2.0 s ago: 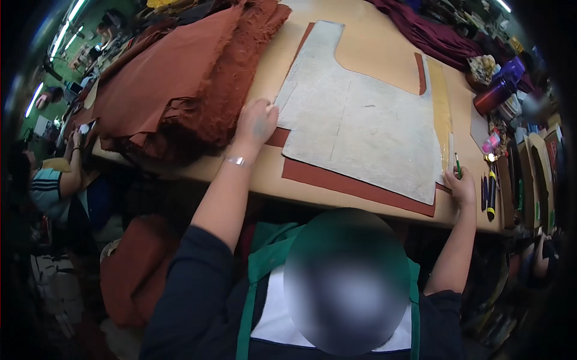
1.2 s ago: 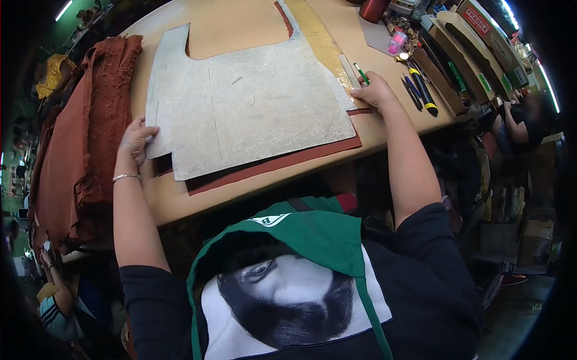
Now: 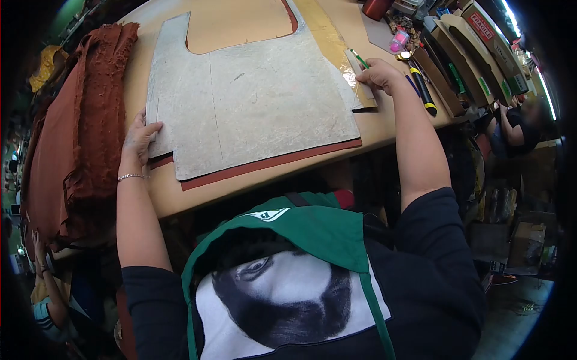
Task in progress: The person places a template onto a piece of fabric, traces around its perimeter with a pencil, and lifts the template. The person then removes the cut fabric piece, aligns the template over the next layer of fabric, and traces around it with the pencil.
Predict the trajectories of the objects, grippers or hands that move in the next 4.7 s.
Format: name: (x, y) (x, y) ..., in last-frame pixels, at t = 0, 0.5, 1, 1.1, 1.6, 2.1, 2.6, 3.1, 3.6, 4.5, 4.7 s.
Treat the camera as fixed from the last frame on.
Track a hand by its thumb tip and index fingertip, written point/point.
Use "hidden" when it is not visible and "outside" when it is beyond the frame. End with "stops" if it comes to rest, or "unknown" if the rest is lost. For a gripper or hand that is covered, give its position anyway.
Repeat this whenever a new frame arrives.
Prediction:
left hand: (160, 125)/(153, 106) (160, 122)/(152, 107) (162, 124)/(151, 112) (166, 123)/(154, 113) (166, 132)/(150, 117) (163, 133)/(161, 117) (161, 137)/(154, 115) (163, 138)/(149, 110) (163, 142)/(149, 117) (159, 149)/(148, 116) (158, 149)/(148, 116)

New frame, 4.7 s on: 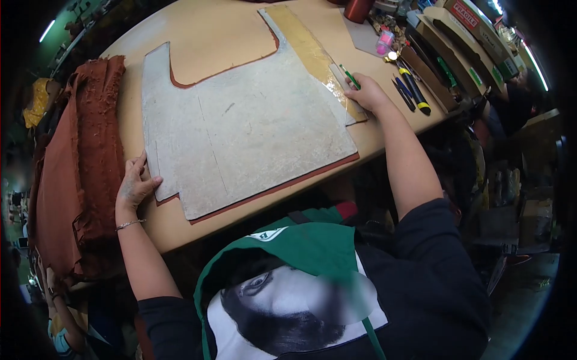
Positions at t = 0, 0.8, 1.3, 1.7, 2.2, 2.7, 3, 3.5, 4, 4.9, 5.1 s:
green pencil: (352, 78) (353, 77) (355, 80) (357, 77) (359, 77) (354, 80) (353, 80) (354, 80) (355, 78) (357, 80) (386, 84)
left hand: (160, 183)/(146, 151) (160, 182)/(147, 149) (158, 180)/(144, 151) (159, 179)/(143, 152) (158, 178)/(144, 150) (159, 179)/(149, 160) (159, 179)/(149, 160) (163, 181)/(152, 162) (163, 182)/(154, 164) (171, 182)/(156, 163) (175, 197)/(163, 180)
right hand: (343, 94)/(347, 84) (346, 93)/(347, 85) (349, 93)/(349, 85) (350, 90)/(349, 82) (351, 90)/(350, 81) (346, 93)/(348, 86) (346, 93)/(348, 85) (347, 93)/(348, 85) (349, 92)/(350, 85) (346, 92)/(350, 85) (374, 89)/(373, 89)

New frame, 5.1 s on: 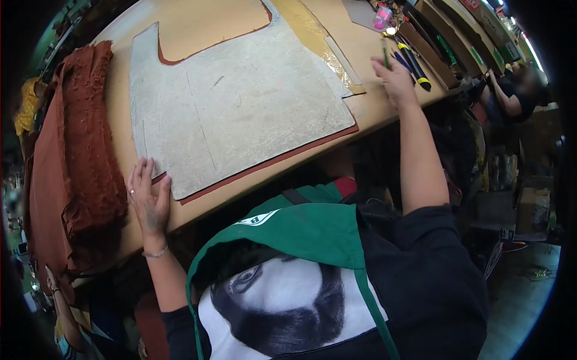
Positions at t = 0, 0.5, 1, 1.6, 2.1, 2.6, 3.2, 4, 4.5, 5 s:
grey cardboard template: (239, 106) (239, 106) (239, 106) (239, 106) (240, 103) (239, 104) (230, 103) (226, 107) stops
green pencil: (386, 56) (358, 102) (214, 170) (221, 144) (360, 68) (361, 69) (363, 70) (310, 60) (203, 166) (190, 183)
left hand: (164, 178)/(151, 161) (216, 169)/(220, 146) (189, 181)/(170, 136) (173, 173)/(153, 141) (149, 182)/(138, 164) (148, 183)/(139, 165) (149, 185)/(138, 167) (152, 186)/(138, 169) (185, 201)/(152, 168) (181, 192)/(147, 166)
right hand: (373, 60)/(371, 61) (355, 91)/(344, 107) (201, 188)/(204, 181) (206, 163)/(205, 159) (350, 88)/(358, 78) (351, 87)/(357, 76) (353, 89)/(357, 73) (306, 75)/(297, 77) (193, 180)/(193, 178) (180, 199)/(182, 193)

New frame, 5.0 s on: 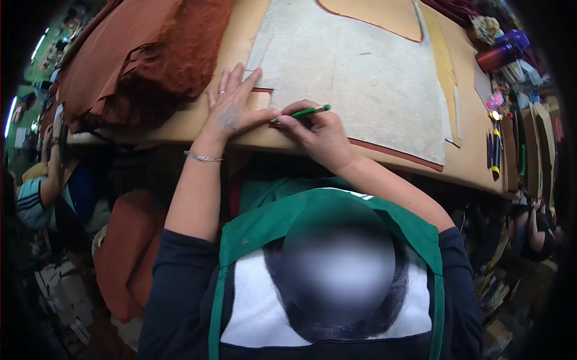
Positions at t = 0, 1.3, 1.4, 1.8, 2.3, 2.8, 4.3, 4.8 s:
green pencil: (303, 113) (304, 117) (303, 118) (400, 134) (436, 149) (308, 117) (414, 127) (424, 118)
right hand: (282, 120)/(285, 117) (282, 121)/(287, 119) (283, 123)/(287, 119) (383, 138)/(382, 136) (421, 147)/(423, 145) (288, 123)/(294, 119) (402, 128)/(403, 133) (414, 127)/(424, 136)

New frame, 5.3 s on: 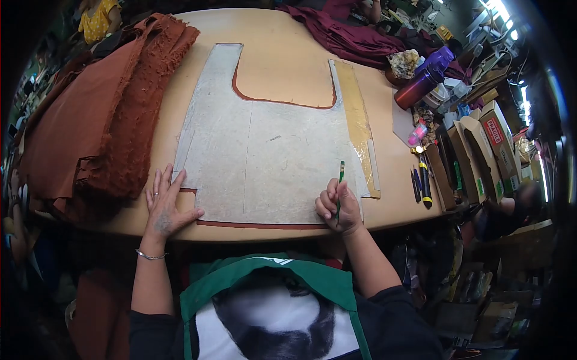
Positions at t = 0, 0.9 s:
green pencil: (340, 189) (314, 198)
right hand: (347, 179)/(333, 197) (307, 196)/(306, 202)

